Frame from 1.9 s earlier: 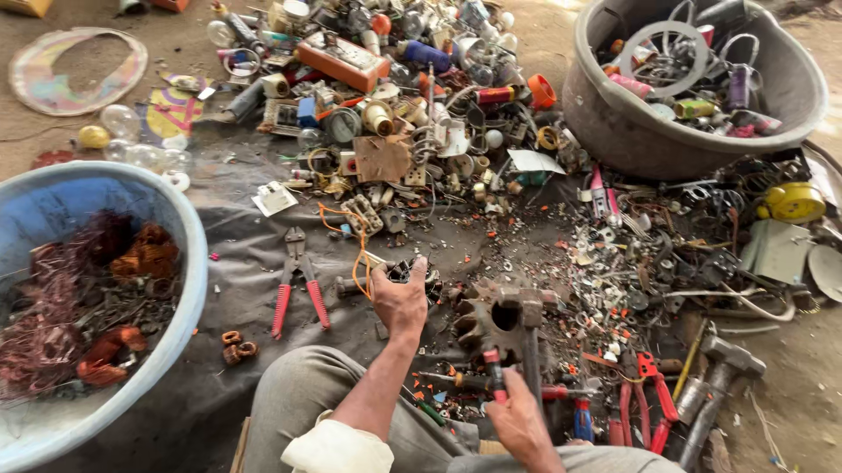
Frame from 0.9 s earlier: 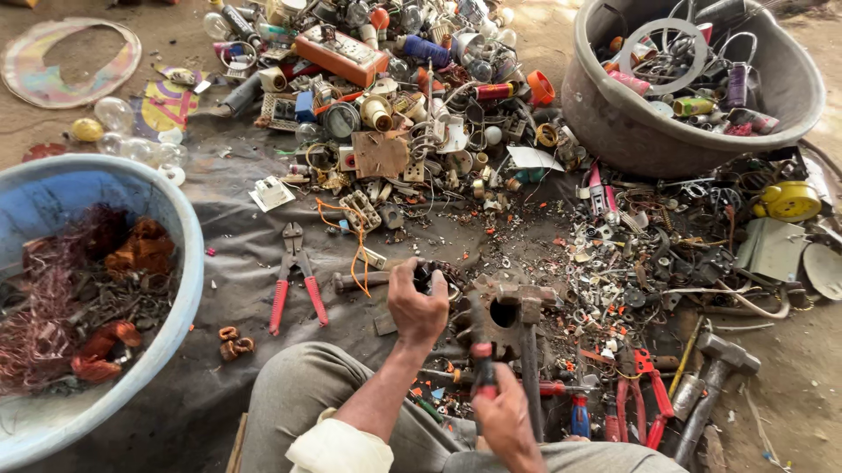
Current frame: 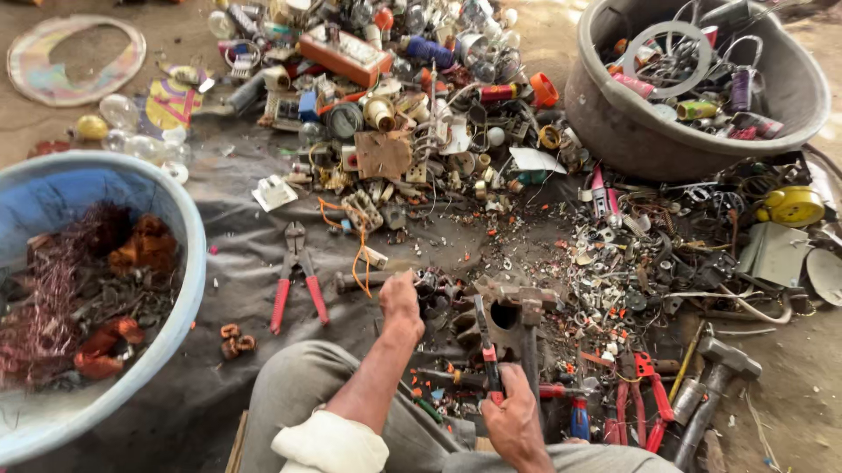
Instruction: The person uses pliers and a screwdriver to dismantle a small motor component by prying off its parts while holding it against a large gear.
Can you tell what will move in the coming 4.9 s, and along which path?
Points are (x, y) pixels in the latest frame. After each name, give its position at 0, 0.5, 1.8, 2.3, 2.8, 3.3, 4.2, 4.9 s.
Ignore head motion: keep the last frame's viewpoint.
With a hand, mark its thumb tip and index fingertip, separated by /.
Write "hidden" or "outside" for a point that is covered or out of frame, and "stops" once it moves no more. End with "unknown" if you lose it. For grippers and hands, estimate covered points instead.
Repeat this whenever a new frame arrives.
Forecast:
left hand: (408, 269)/(410, 269) (430, 277)/(420, 269) (426, 273)/(413, 268) (421, 262)/(394, 272) (437, 256)/(408, 268) (442, 262)/(411, 270) (436, 281)/(426, 267) (424, 276)/(420, 263)
right hand: (491, 399)/(490, 391) (492, 405)/(491, 392) (493, 408)/(490, 377) (494, 403)/(504, 359) (468, 391)/(475, 363) (478, 382)/(486, 369) (483, 389)/(485, 375) (495, 395)/(496, 385)

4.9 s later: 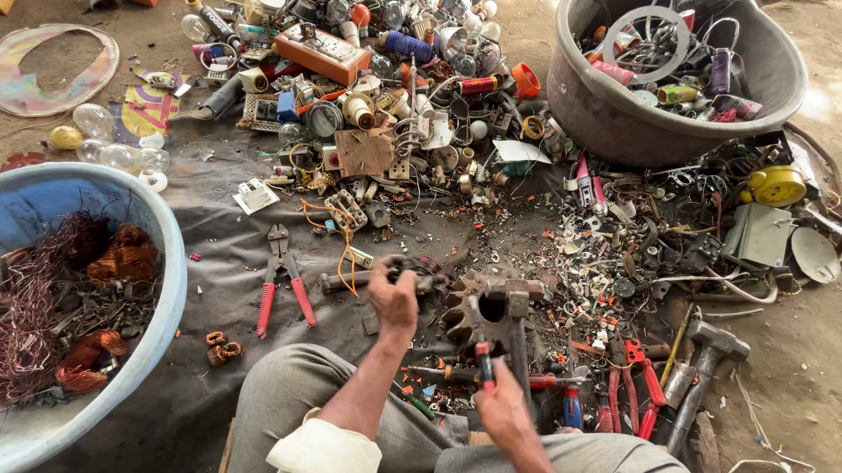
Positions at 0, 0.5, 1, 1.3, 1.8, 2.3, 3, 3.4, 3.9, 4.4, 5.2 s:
small dark motor stator: (413, 275) (420, 280) (395, 269) (436, 301) (413, 293) (387, 311) (397, 316) (389, 312) (440, 301) (416, 293) (404, 290)
red and black handled pliers: (482, 352) (509, 334) (512, 358) (546, 336) (543, 340) (528, 348) (469, 375) (555, 353) (545, 336) (496, 353) (493, 339)
left hand: (409, 275)/(405, 262) (428, 286)/(415, 269) (407, 264)/(392, 254) (436, 300)/(434, 279) (428, 285)/(409, 276) (387, 297)/(358, 305) (403, 300)/(373, 309) (398, 295)/(356, 305) (469, 308)/(434, 274) (433, 277)/(390, 275) (423, 276)/(382, 279)
right hand: (484, 392)/(485, 381) (494, 375)/(499, 365) (501, 398)/(504, 380) (524, 374)/(530, 361) (520, 384)/(528, 369) (513, 383)/(518, 373) (493, 416)/(480, 390) (547, 379)/(548, 370) (537, 338)/(532, 343) (488, 405)/(489, 382) (482, 375)/(489, 345)

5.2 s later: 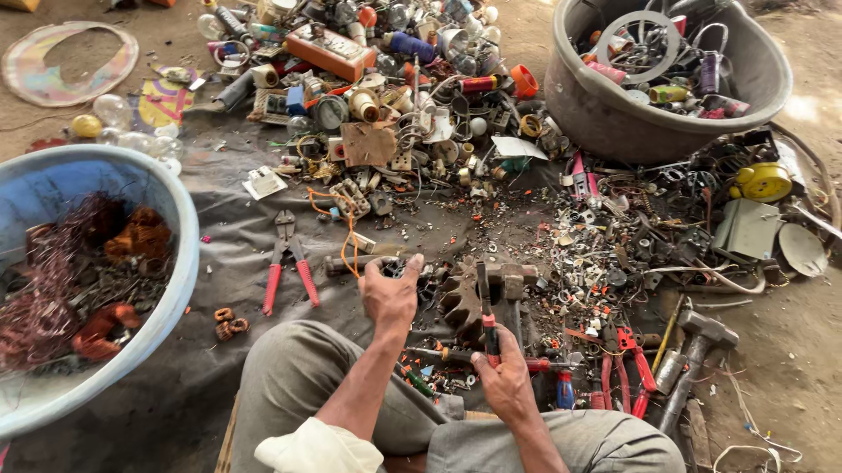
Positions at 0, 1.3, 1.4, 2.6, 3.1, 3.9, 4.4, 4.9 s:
small dark motor stator: (403, 273) (413, 286) (405, 284) (401, 270) (322, 254) (395, 264) (387, 265) (376, 264)
red and black handled pliers: (488, 321) (512, 310) (525, 305) (519, 243) (525, 299) (461, 316) (453, 325) (456, 335)
left hand: (421, 259)/(382, 264) (422, 261)/(394, 266) (395, 257)/(388, 271) (403, 251)/(381, 261) (324, 237)/(303, 245) (403, 246)/(379, 250) (398, 256)/(376, 252) (373, 257)/(357, 253)
right hand: (477, 354)/(484, 326) (499, 322)/(502, 329) (522, 322)/(518, 309) (540, 284)/(517, 251) (513, 340)/(517, 298) (465, 351)/(466, 321) (462, 363)/(461, 340) (469, 376)/(469, 370)

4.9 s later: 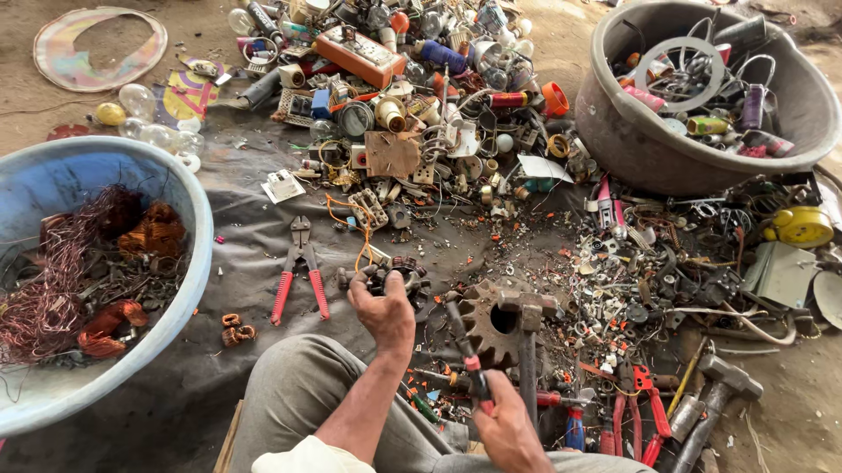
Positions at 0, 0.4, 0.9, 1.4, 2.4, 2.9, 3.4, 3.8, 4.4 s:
small dark motor stator: (395, 282) (417, 286) (417, 290) (417, 286) (406, 287) (423, 290) (406, 291) (422, 295) (432, 297)
red and black handled pliers: (471, 363) (497, 339) (518, 326) (533, 324) (514, 341) (478, 343) (485, 354) (496, 341) (527, 331)
left hand: (392, 275)/(376, 269) (413, 278)/(405, 266) (429, 283)/(418, 265) (425, 285)/(410, 272) (411, 281)/(397, 268) (421, 290)/(408, 269) (400, 285)/(394, 270) (412, 290)/(412, 272) (426, 292)/(430, 271)
right hand: (481, 409)/(482, 401) (491, 383)/(494, 375) (508, 368)/(508, 358) (515, 358)/(518, 348) (504, 389)/(511, 360) (485, 385)/(485, 376) (490, 395)/(492, 391) (501, 387)/(498, 377) (510, 370)/(515, 358)

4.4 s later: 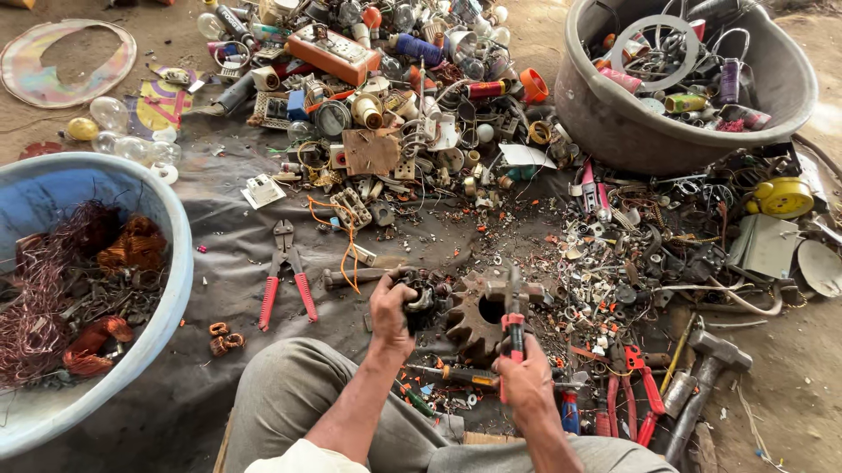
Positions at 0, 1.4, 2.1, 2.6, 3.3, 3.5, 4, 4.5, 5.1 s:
small dark motor stator: (416, 294) (390, 283) (413, 292) (406, 297) (415, 304) (431, 307) (425, 298) stops
red and black handled pliers: (513, 322) (554, 329) (470, 351) (490, 340) (517, 329) (541, 329) (475, 345) (473, 355) (490, 348)
left hand: (409, 290)/(413, 268) (383, 275)/(375, 268) (413, 288)/(404, 274) (402, 292)/(400, 281) (404, 288)/(415, 276) (423, 296)/(428, 287) (421, 294)/(422, 281) (415, 289)/(416, 279) (422, 282)/(431, 282)
right hand: (498, 362)/(503, 350) (532, 366)/(542, 341) (481, 402)/(475, 384) (491, 388)/(491, 378) (502, 372)/(509, 348) (519, 360)/(532, 342) (484, 396)/(483, 378) (485, 404)/(481, 387) (488, 397)/(485, 379)

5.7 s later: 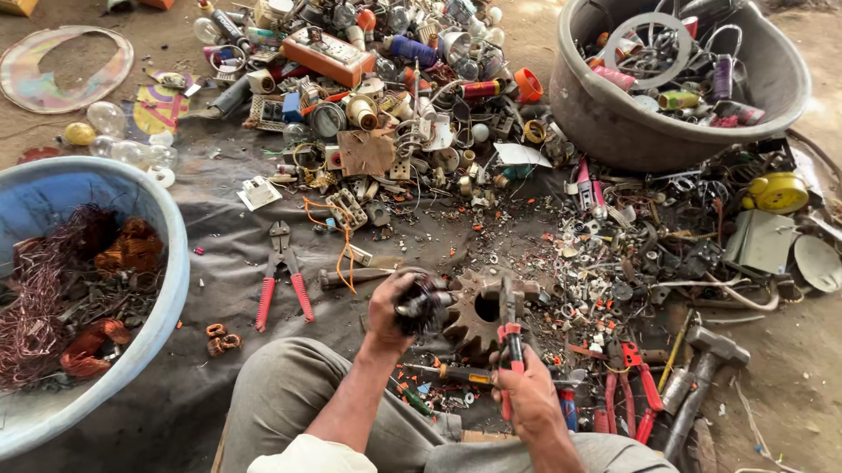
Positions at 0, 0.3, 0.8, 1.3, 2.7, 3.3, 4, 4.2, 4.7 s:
small dark motor stator: (418, 304) (397, 283) (385, 287) (393, 298) (413, 289) (415, 294) (420, 306) (428, 305) (438, 314)
red and black handled pliers: (509, 332) (526, 333) (523, 331) (551, 330) (471, 343) (468, 340) (475, 336) (486, 333) (513, 323)
left hand: (405, 277)/(424, 275) (394, 269)/(393, 270) (364, 266)/(376, 262) (408, 272)/(411, 271) (406, 271)/(403, 267) (408, 274)/(409, 274) (413, 278)/(424, 273) (421, 283)/(419, 282) (439, 284)/(444, 283)
right hand: (493, 378)/(498, 347) (506, 379)/(514, 353) (504, 371)/(513, 344) (530, 361)/(542, 340) (481, 385)/(477, 366) (476, 384)/(480, 366) (477, 383)/(471, 369) (485, 381)/(484, 371) (500, 367)/(501, 358)

